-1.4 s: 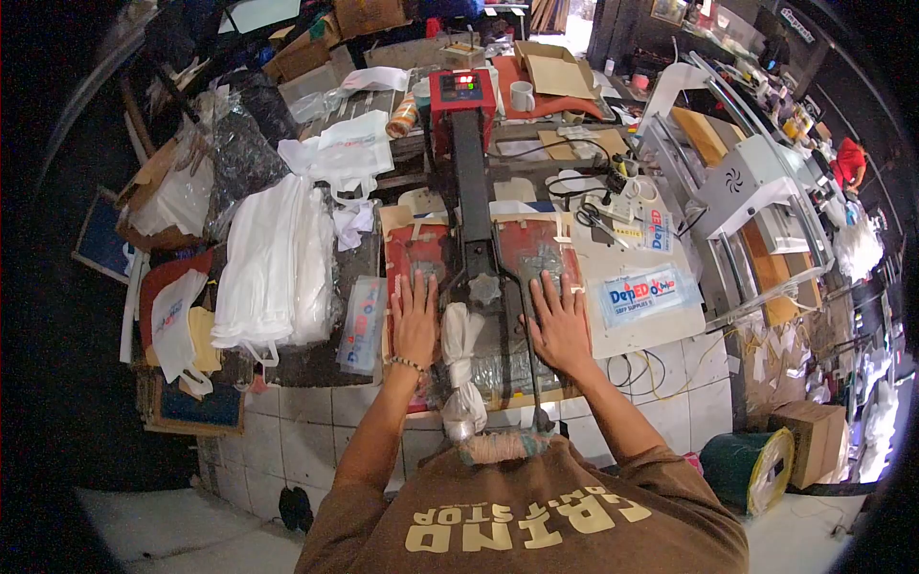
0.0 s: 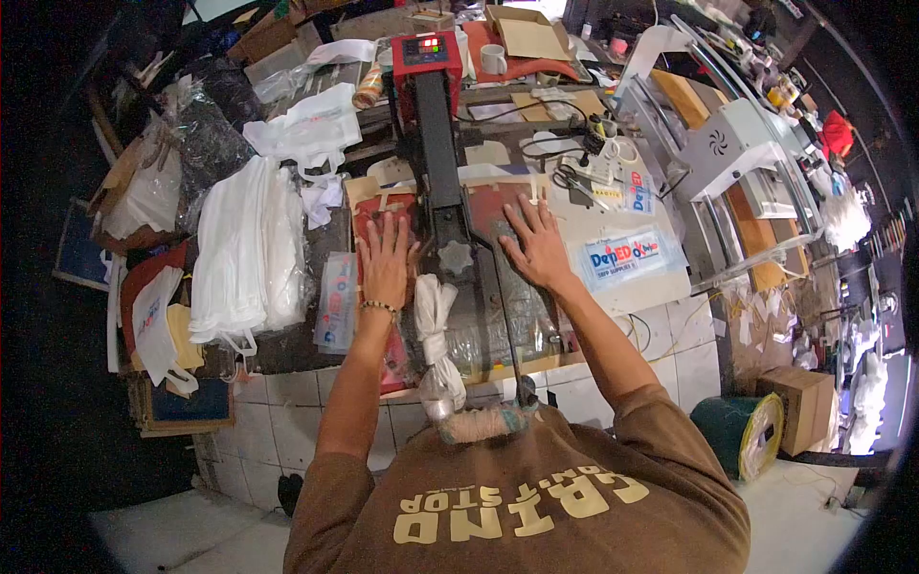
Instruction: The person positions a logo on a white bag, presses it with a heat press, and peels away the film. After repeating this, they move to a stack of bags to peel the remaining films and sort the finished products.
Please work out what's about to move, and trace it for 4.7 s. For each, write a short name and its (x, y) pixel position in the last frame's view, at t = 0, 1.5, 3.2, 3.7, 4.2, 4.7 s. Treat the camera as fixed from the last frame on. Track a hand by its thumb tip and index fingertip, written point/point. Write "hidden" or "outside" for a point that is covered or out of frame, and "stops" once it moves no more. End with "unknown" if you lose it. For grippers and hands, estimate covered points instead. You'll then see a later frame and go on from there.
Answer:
red heat press upper platen with lever: (455, 265) (458, 273) hidden hidden hidden (424, 100)
left hand: (410, 244)/(401, 214) (447, 250)/(423, 238) unknown
right hand: (503, 237)/(509, 203) (454, 444)/(478, 414) unknown

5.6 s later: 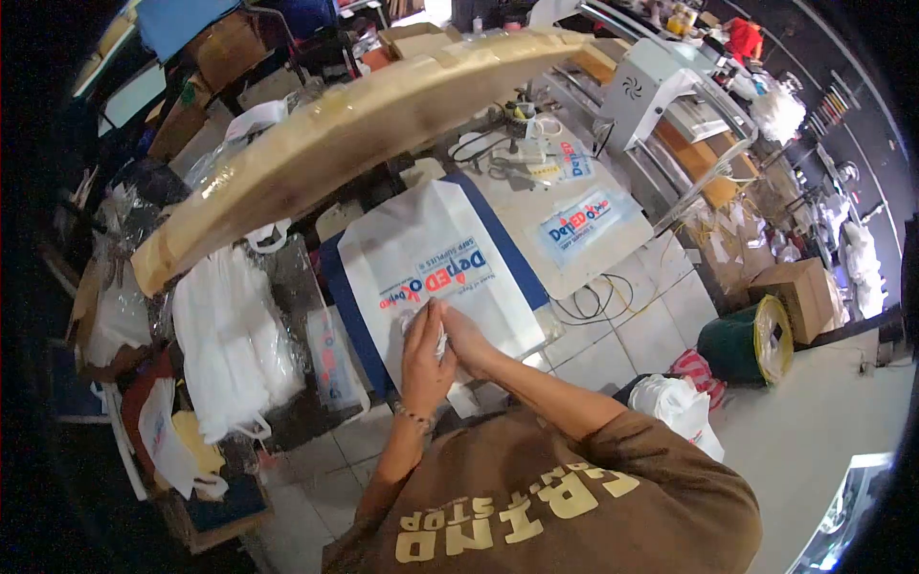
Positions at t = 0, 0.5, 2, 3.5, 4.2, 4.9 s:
crumpled white cloth: (441, 342) (463, 269) (482, 280) (437, 264) (413, 293) (395, 298)
left hand: (450, 339)/(442, 302) (461, 272)/(458, 256) (475, 281)/(474, 270) (433, 264)/(431, 257) (403, 298)/(398, 298) (398, 295)/(388, 292)
right hand: (440, 299)/(418, 305) (501, 273)/(502, 255) (511, 285)/(510, 261) (506, 285)/(500, 255) stops

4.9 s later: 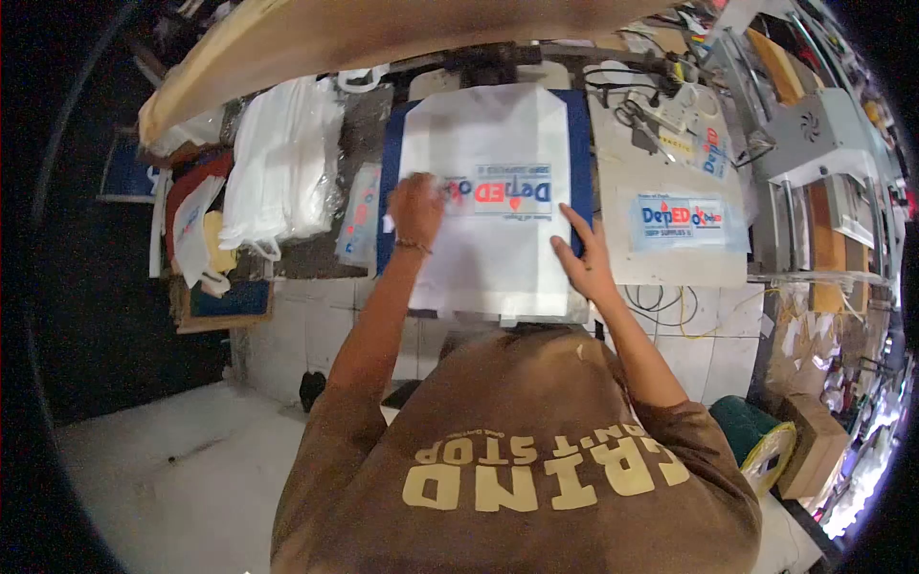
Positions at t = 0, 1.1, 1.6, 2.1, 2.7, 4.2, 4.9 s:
crumpled white cloth: (438, 189) (517, 216) (559, 192) (344, 167) (360, 173) stops
left hand: (446, 187)/(438, 180) (526, 221)/(529, 214) (545, 183)/(547, 176) (346, 154)/(337, 146) (508, 220)/(507, 206) (539, 198)/(535, 191) (508, 234)/(515, 221)

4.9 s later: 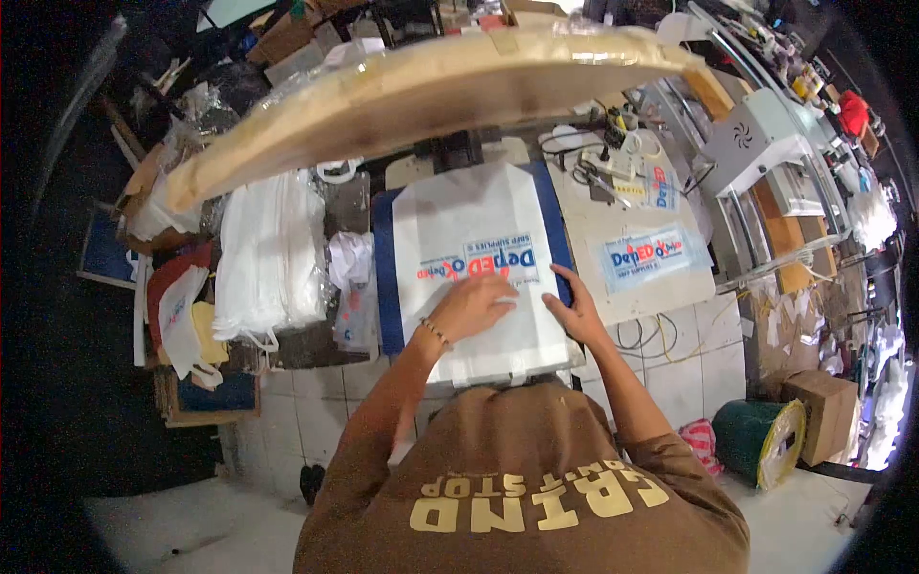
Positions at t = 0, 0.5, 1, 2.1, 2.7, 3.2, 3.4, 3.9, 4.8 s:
red heat press upper platen with lever: (438, 93) (438, 93) (425, 90) (503, 290) (468, 270) (463, 279) (470, 271) stops
left hand: (507, 298)/(510, 286) (367, 329)/(376, 296) unknown
right hand: (546, 296)/(555, 265) (557, 309)/(581, 277) (569, 322)/(574, 318) (470, 470)/(479, 437) (463, 420)/(467, 403) (477, 393)/(491, 364) (466, 401)/(473, 394) stops

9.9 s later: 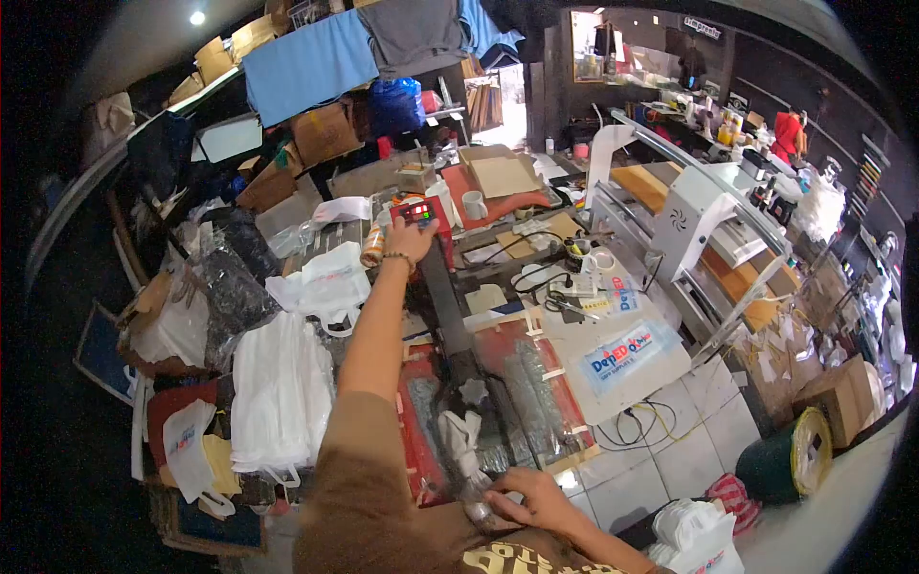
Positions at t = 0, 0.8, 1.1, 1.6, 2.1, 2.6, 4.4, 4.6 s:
left hand: (438, 225)/(411, 219) (518, 409)/(513, 388) (517, 408)/(513, 389) (474, 378)/(442, 356) (474, 384)/(446, 375) (474, 387)/(449, 377) unknown

